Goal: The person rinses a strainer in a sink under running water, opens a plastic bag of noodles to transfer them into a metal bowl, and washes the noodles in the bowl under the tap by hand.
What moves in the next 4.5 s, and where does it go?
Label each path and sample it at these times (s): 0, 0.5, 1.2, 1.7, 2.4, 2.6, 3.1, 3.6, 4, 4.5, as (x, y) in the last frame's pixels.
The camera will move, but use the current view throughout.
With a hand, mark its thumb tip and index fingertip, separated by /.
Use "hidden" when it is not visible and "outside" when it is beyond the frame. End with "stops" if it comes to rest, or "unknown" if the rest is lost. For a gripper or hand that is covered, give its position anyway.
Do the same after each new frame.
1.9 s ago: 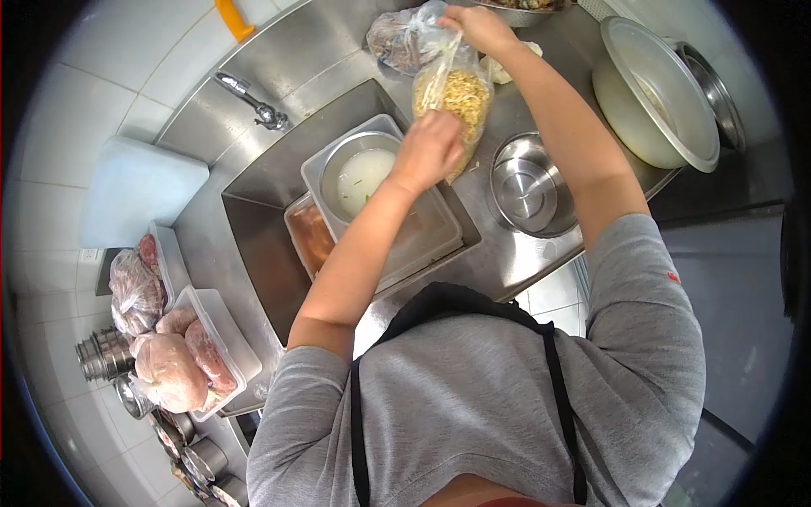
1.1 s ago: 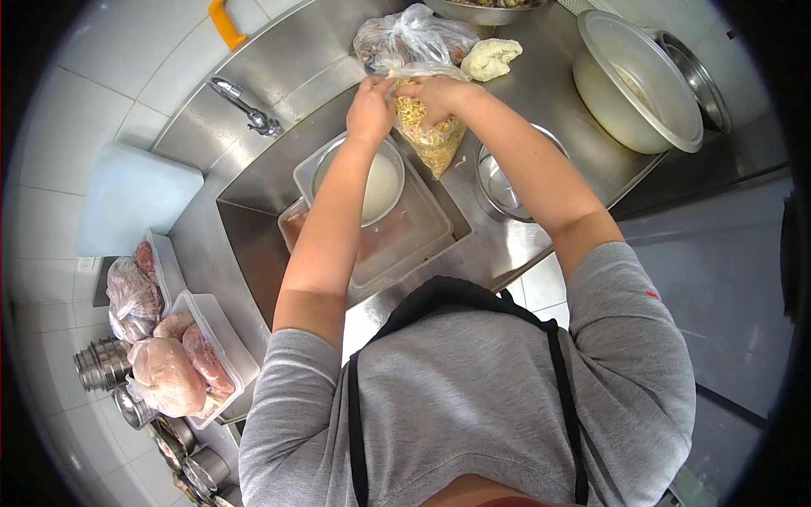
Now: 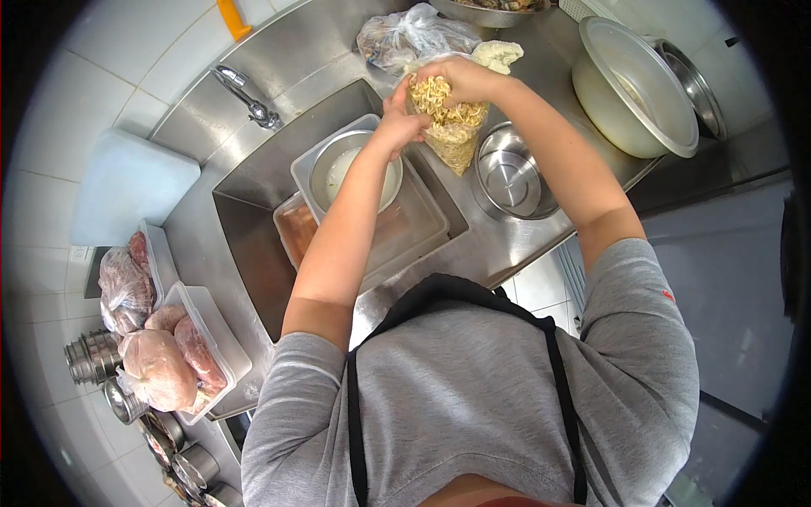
clear plastic bag of yellow sprouts: (451, 129) (452, 128) (449, 113) (448, 124) (452, 128) stops
handful of yellow sprouts: (431, 94) (443, 73) (520, 181) (509, 188) stops
handful of yellow sprouts: hidden hidden hidden hidden hidden hidden (432, 99) (440, 94) (445, 89) (445, 69)
left hand: (428, 121)/(408, 77) (433, 116)/(408, 72) (430, 116)/(411, 75) (405, 109)/(408, 76) (415, 109)/(417, 72) (421, 108)/(417, 71) (425, 107)/(426, 69) (432, 103)/(429, 67) stops
right hand: (449, 107)/(421, 83) (453, 86)/(434, 54) (536, 195)/(508, 163) (436, 105)/(429, 92) (440, 124)/(414, 92) (443, 117)/(416, 97) (445, 111)/(424, 99) (451, 103)/(431, 85) (447, 102)/(435, 79) (446, 82)/(437, 50)

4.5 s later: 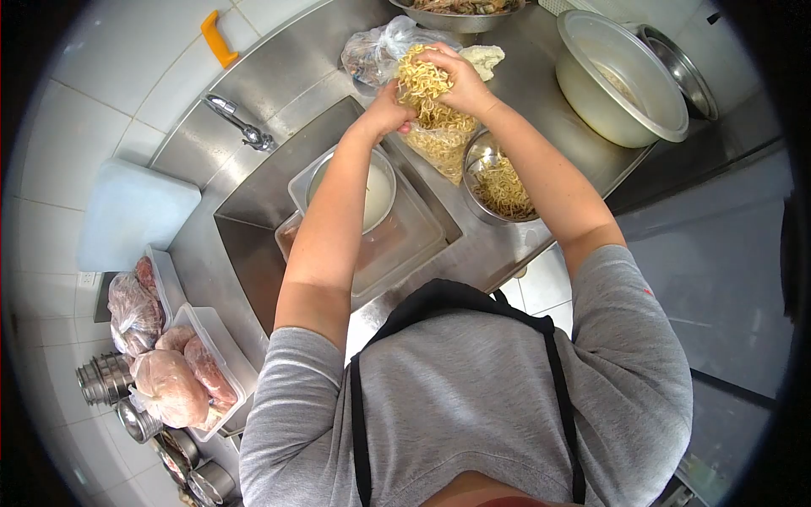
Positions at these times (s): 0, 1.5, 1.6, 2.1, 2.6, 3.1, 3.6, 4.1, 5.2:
handful of yellow sprouts: hidden hidden hidden hidden hidden (434, 126) (431, 94) (439, 78) (496, 172)
left hand: (413, 113)/(407, 83) (426, 127)/(420, 86) (424, 125)/(420, 85) (423, 124)/(419, 86) (426, 127)/(422, 89) (426, 127)/(421, 89) (423, 116)/(415, 79) (419, 116)/(413, 81) (419, 127)/(417, 87)
right hand: (425, 92)/(412, 62) (450, 142)/(436, 125) (443, 131)/(429, 113) (444, 146)/(430, 120) (451, 148)/(426, 131) (451, 142)/(423, 128) (431, 105)/(420, 78) (434, 81)/(427, 59) (506, 194)/(491, 186)

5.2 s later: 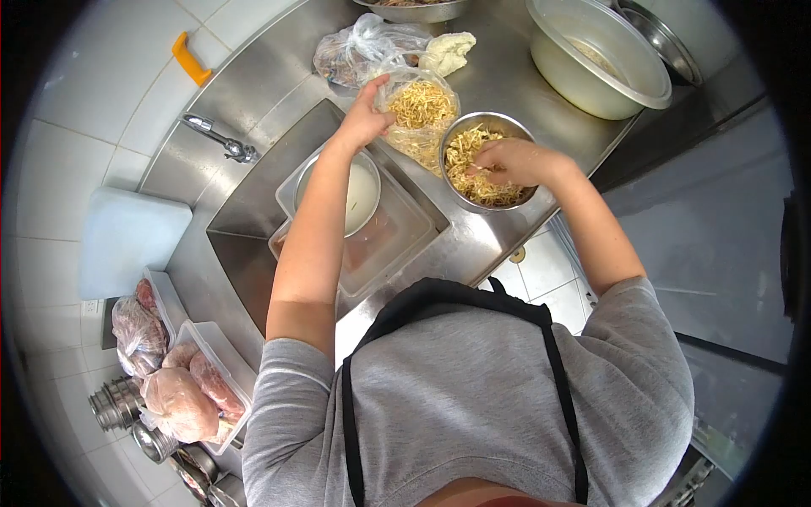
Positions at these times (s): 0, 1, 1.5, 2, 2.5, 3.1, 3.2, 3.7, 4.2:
handful of yellow sprouts: hidden hidden hidden (408, 110) (406, 73) (483, 156) (483, 156) hidden hidden
right hand: (486, 179)/(470, 172) (416, 99)/(408, 97) (434, 113)/(401, 105) (424, 113)/(398, 105) (409, 85)/(398, 66) (495, 156)/(479, 137) (500, 144)/(489, 135) (437, 106)/(432, 104) (413, 142)/(380, 122)

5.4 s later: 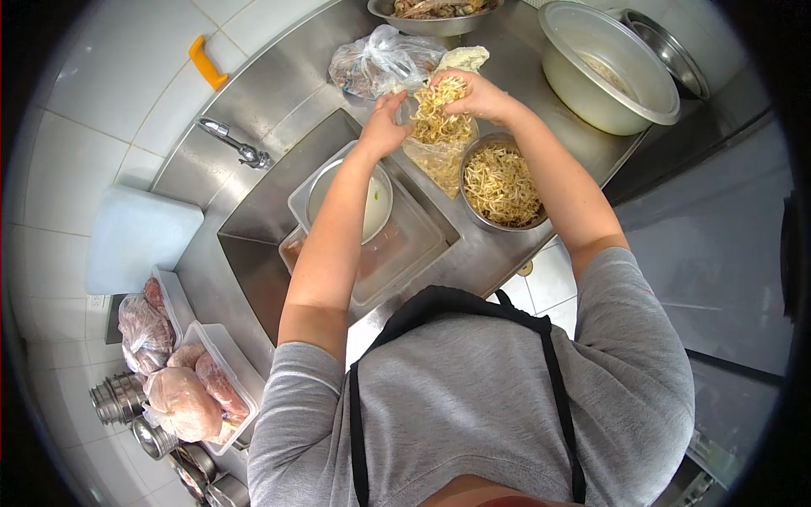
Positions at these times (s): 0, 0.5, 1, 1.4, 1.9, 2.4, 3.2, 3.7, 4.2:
handful of yellow sprouts: (440, 98) (507, 169) (499, 175) hidden hidden hidden hidden hidden hidden
handful of yellow sprouts: hidden hidden hidden hidden hidden hidden (425, 126) (419, 108) (419, 97)
left hand: (406, 129)/(403, 91) (405, 127)/(407, 92) (408, 129)/(410, 92) (413, 136)/(420, 91) (411, 134)/(416, 89) (406, 129)/(409, 86) (421, 131)/(419, 88) (410, 122)/(405, 80) (406, 135)/(399, 98)
right hand: (443, 113)/(428, 88) (517, 190)/(497, 162) (519, 200)/(504, 185) (514, 182)/(508, 178) (428, 130)/(418, 115) (430, 127)/(410, 117) (451, 152)/(426, 143) (427, 122)/(401, 104) (422, 107)/(406, 83)

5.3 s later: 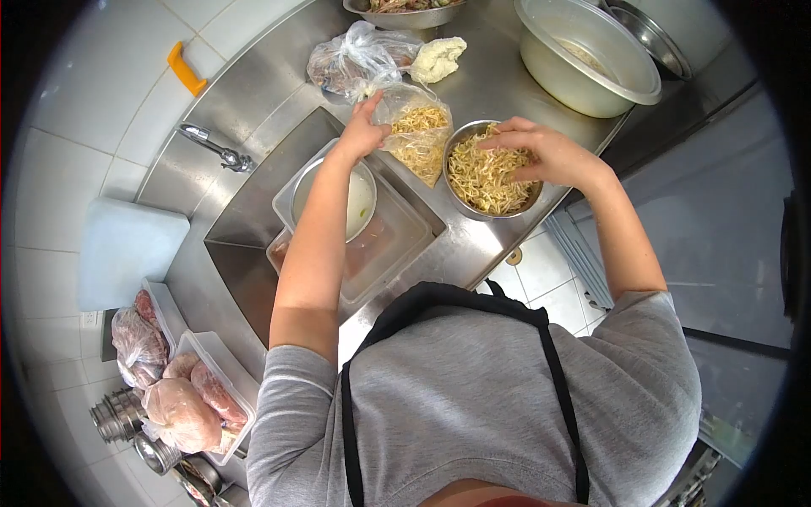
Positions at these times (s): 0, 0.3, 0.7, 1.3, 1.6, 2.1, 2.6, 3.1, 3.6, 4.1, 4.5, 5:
clear plastic bag of yellow sprouts: (416, 131) (417, 128) (419, 127) (414, 136) (414, 139) (412, 134) (401, 117) (408, 124) (407, 124) (409, 122) (409, 120) (418, 111)
handful of yellow sprouts: hidden hidden hidden hidden hidden hidden (395, 108) (390, 97) (384, 90) (391, 77) (483, 112) (489, 160)
left hand: (389, 130)/(380, 93) (395, 131)/(391, 88) (393, 145)/(394, 93) (398, 134)/(392, 85) (389, 131)/(385, 83) (387, 132)/(380, 84) (382, 114)/(378, 69) (388, 110)/(378, 67) (376, 108)/(367, 69) (380, 108)/(370, 72) (379, 109)/(381, 79) (448, 126)/(447, 108)
right hand: (519, 178)/(485, 153) (497, 183)/(478, 176) (488, 139)/(486, 131) (408, 140)/(407, 110) (413, 129)/(396, 118) (412, 154)/(400, 148) (414, 128)/(384, 119) (392, 114)/(381, 84) (381, 97)/(373, 74) (380, 78)/(382, 67) (472, 111)/(464, 90) (497, 174)/(472, 137)

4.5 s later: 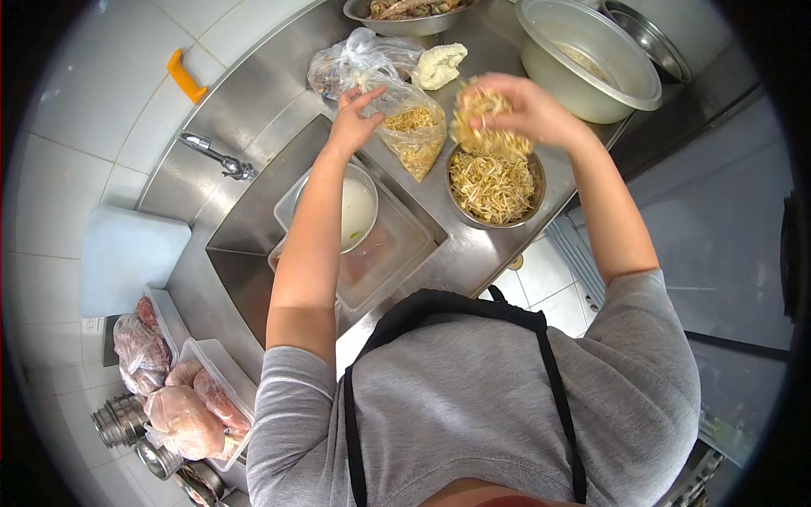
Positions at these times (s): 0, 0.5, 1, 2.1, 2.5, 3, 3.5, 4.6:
clear plastic bag of yellow sprouts: (411, 129) (420, 123) (420, 123) (420, 123) (420, 123) (428, 131) (422, 127) (422, 127)
handful of yellow sprouts: (485, 123) (491, 170) (501, 172) hidden hidden hidden hidden hidden
left hand: (380, 117)/(383, 87) (450, 136)/(449, 117) (486, 162)/(483, 149) (487, 179)/(485, 167) (471, 158)/(473, 147) (420, 110)/(420, 99) (484, 195)/(493, 180) (475, 189)/(468, 172)
right hand: (474, 122)/(466, 100) (499, 184)/(474, 148) (525, 164)/(517, 149) (518, 165)/(509, 136) (512, 171)/(500, 152) (513, 167)/(501, 149) (531, 200)/(520, 165) (500, 182)/(493, 163)

